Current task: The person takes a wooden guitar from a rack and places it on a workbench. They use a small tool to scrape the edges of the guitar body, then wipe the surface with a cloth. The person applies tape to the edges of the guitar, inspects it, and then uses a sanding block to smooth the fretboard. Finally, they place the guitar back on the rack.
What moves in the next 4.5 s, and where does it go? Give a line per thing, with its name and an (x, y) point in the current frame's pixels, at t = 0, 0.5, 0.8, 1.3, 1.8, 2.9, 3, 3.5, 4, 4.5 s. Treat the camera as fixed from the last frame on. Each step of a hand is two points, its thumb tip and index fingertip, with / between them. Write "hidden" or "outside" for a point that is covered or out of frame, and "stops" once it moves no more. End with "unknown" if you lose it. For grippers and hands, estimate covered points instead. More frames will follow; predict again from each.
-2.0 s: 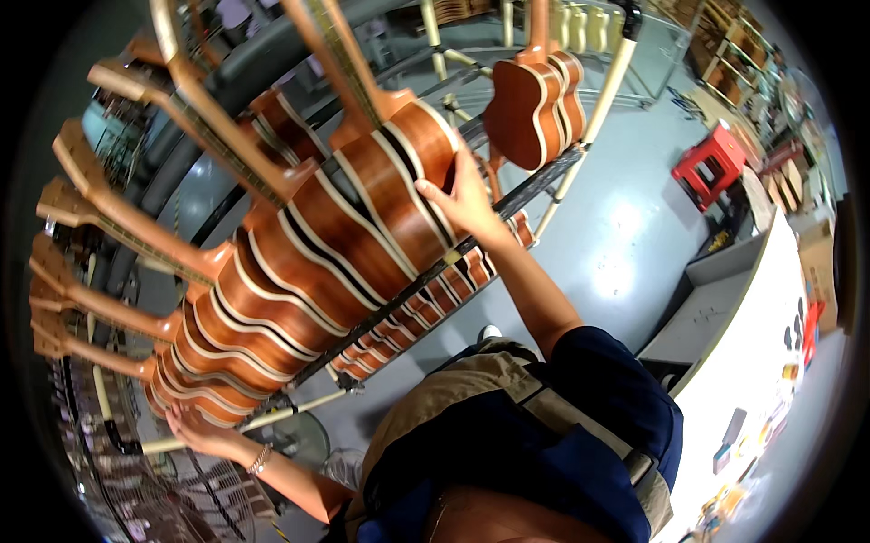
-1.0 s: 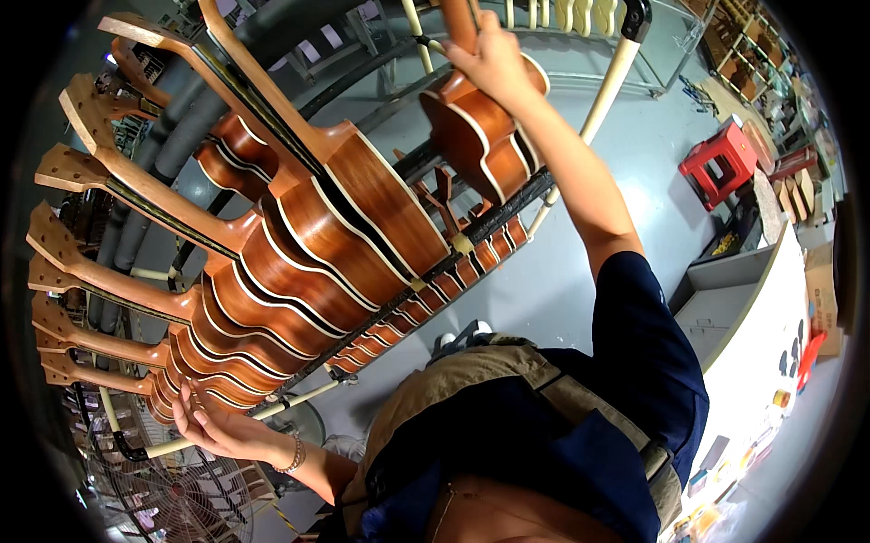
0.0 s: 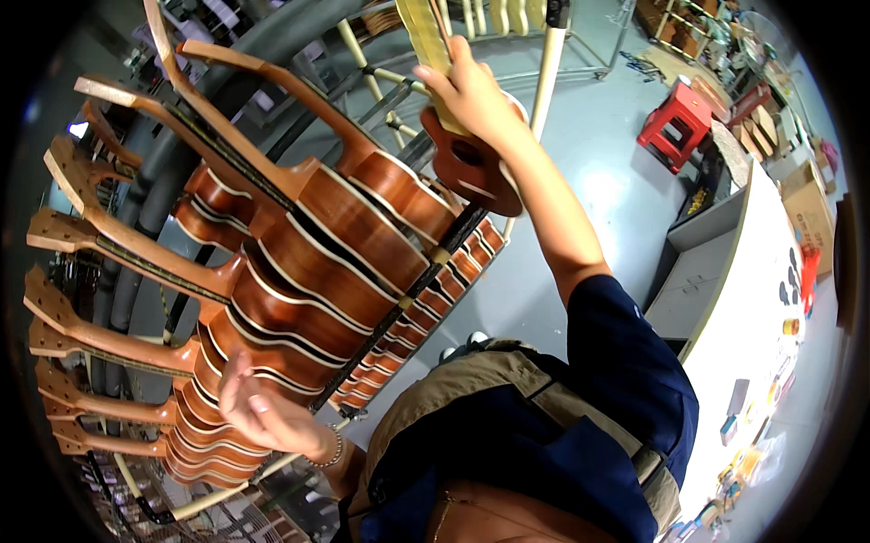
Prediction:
wooden ukulele with yellow-taped fretboard: (476, 156) (601, 400) (613, 459) (624, 522) (639, 509) (645, 491) (641, 493) (626, 486) (625, 489) (627, 494)
left hand: (252, 399)/(232, 370) (522, 353)/(541, 334) (570, 331)/(579, 332) (677, 427)/(677, 427) (690, 433)/(686, 426) (720, 458)/(708, 461) (716, 463)/(703, 466) (705, 469)/(693, 468) (704, 468)/(693, 466) (705, 474)/(694, 474)
right hand: (416, 71)/(445, 56) (531, 366)/(550, 326) (621, 459)/(641, 464) (591, 532)/(598, 511) (594, 531)/(601, 512) (631, 520)/(632, 515) (630, 523)/(632, 517) (635, 516)/(640, 511) (625, 519)/(632, 511) (634, 519)/(641, 511)

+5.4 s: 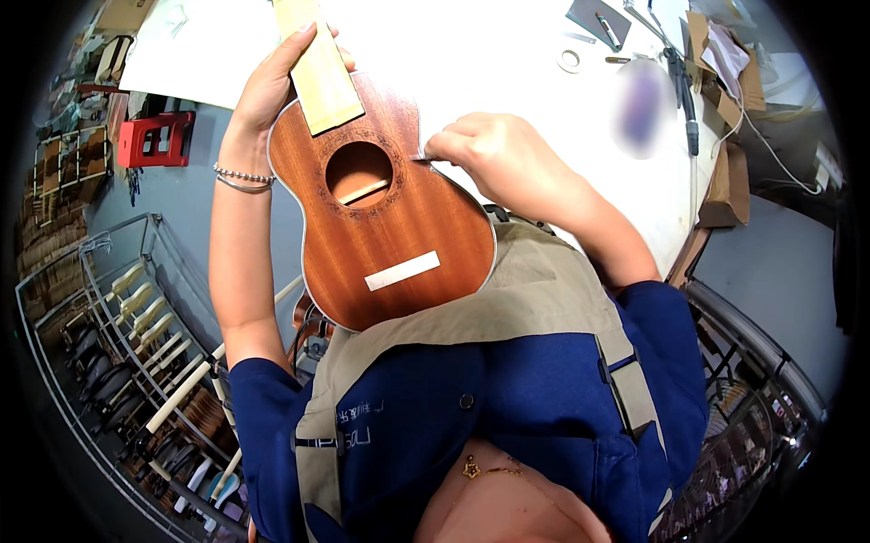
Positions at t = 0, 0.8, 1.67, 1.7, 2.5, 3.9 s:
wooden ukulele with yellow-taped fretboard: (378, 206) (378, 210) (363, 209) (359, 206) (353, 175) (347, 227)
scraper blade with yellow handle: (424, 157) (463, 187) (500, 140) (504, 101) (518, 78) (481, 178)
left hand: (309, 27)/(342, 35) (310, 31)/(341, 37) (263, 58)/(292, 56) (251, 63)/(280, 59) (199, 167)/(217, 153) (207, 133)/(229, 123)
right hand: (458, 151)/(440, 150) (480, 168)/(466, 170) (505, 143)/(494, 147) (506, 115)/(489, 121) (513, 77)/(517, 76) (492, 170)/(475, 173)

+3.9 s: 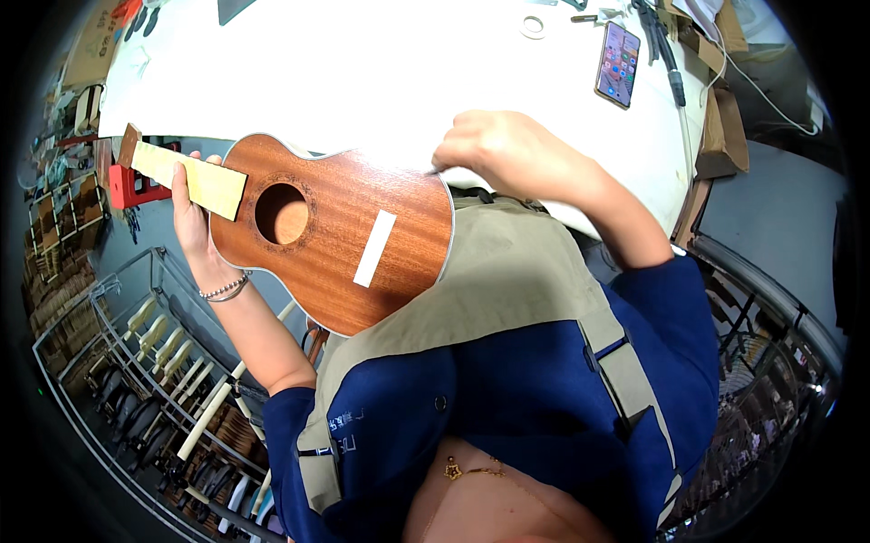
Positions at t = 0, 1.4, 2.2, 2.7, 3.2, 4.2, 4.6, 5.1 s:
wooden ukulele with yellow-taped fretboard: (330, 233) (332, 229) (329, 222) (330, 221) (332, 219) (331, 172) (329, 152) (339, 138)
scraper blade with yellow handle: (438, 168) (453, 206) (452, 189) (448, 173) (456, 210) (485, 57) hidden hidden
left hand: (180, 168)/(199, 155) (183, 170)/(199, 160) (178, 183)/(195, 172) (177, 186)/(194, 174) (177, 190)/(194, 175) (166, 230)/(179, 209) (161, 240)/(171, 212) (162, 226)/(175, 201)
right hand: (462, 154)/(444, 161) (472, 194)/(465, 195) (473, 198)/(462, 196) (461, 172)/(457, 168) (476, 210)/(463, 204) (484, 74)/(483, 50) (457, 96)/(427, 81) (469, 106)/(444, 84)

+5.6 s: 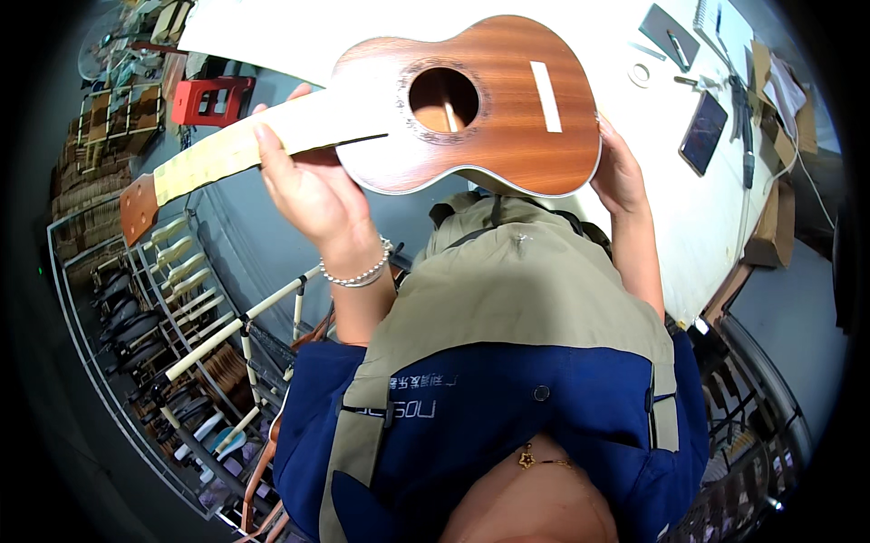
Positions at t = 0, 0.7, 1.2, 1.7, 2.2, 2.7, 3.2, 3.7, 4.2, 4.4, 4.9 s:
wooden ukulele with yellow-taped fretboard: (473, 106) (499, 104) (477, 109) (431, 128) (438, 125) (455, 134) (496, 123) (490, 141) (483, 125) (464, 115) (456, 113)
left hand: (250, 135)/(269, 104) (298, 120)/(291, 73) (293, 126)/(305, 104) (402, 137)/(396, 116) (345, 145)/(360, 125) (315, 126)/(305, 116) (401, 99)/(361, 71) (361, 136)/(331, 97) (341, 125)/(323, 97) (297, 117)/(317, 103) (302, 130)/(329, 117)
right hand: (603, 121)/(576, 97) (557, 155)/(580, 114) (553, 161)/(598, 102) (506, 189)/(555, 75) (542, 163)/(542, 80) (511, 162)/(549, 84) (519, 158)/(525, 80) (550, 164)/(581, 105) (552, 151)/(555, 127) (580, 128)/(566, 100) (609, 124)/(560, 90)

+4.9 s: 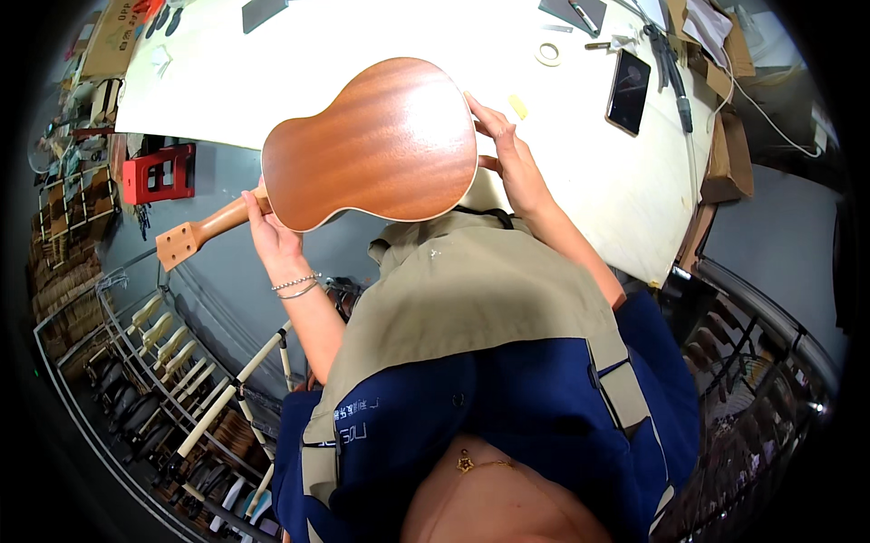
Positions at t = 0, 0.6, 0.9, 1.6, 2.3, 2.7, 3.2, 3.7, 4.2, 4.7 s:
wooden ukulele with yellow-taped fretboard: (374, 147) (392, 134) (395, 137) (400, 145) (392, 154) (414, 152) (420, 145) (421, 142) (426, 142) (429, 141)
touch-up marker pen: (583, 16) (583, 16) (583, 16) (583, 16) (523, 67) (480, 113) (453, 100) (461, 107) (467, 111) (470, 111)
left hand: (242, 194)/(264, 175) (239, 190)/(257, 167) (233, 189)/(248, 161) (296, 73)/(261, 55) (294, 43)/(281, 28) (348, 28)/(332, 17) (378, 18)/(360, 3) (384, 15)/(364, 2) (394, 15)/outside (404, 14)/outside
right hand: (515, 120)/(466, 97) (542, 110)/(492, 91) (555, 118)/(503, 95) (556, 88)/(559, 75) (516, 65)/(514, 51) (469, 117)/(456, 100) (443, 106)/(437, 92) (452, 112)/(447, 98) (462, 119)/(463, 105) (464, 117)/(465, 102)

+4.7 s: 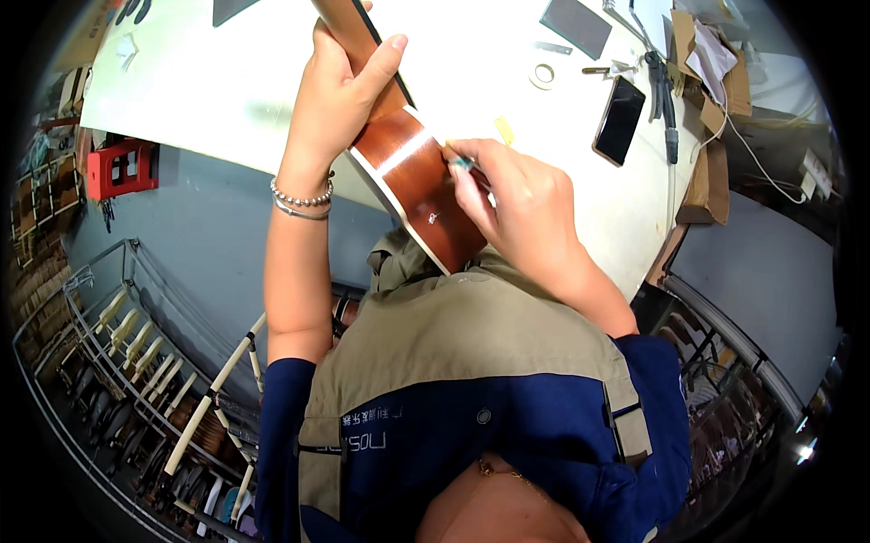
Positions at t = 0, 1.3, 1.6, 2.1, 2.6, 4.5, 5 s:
wooden ukulele with yellow-taped fretboard: (419, 190) (421, 196) (423, 194) (417, 193) (425, 212) (409, 192) (405, 198)
touch-up marker pen: (470, 170) (571, 35) stops
small white cloth: (621, 68) hidden (631, 63) (469, 206) (416, 194) (447, 189) (400, 148)
left hand: (405, 38)/(375, 10) (381, 51)/(357, 20) (386, 49)/(365, 19) (393, 50)/(367, 19) (394, 58)/(362, 21) (353, 44)/(330, 23) (345, 45)/(327, 29)
right hand: (461, 170)/(464, 154) (605, 35)/(625, 46) (638, 57)/(643, 64) (471, 164)/(488, 163) (431, 156)/(457, 156) (451, 174)/(456, 172) (403, 140)/(411, 131)

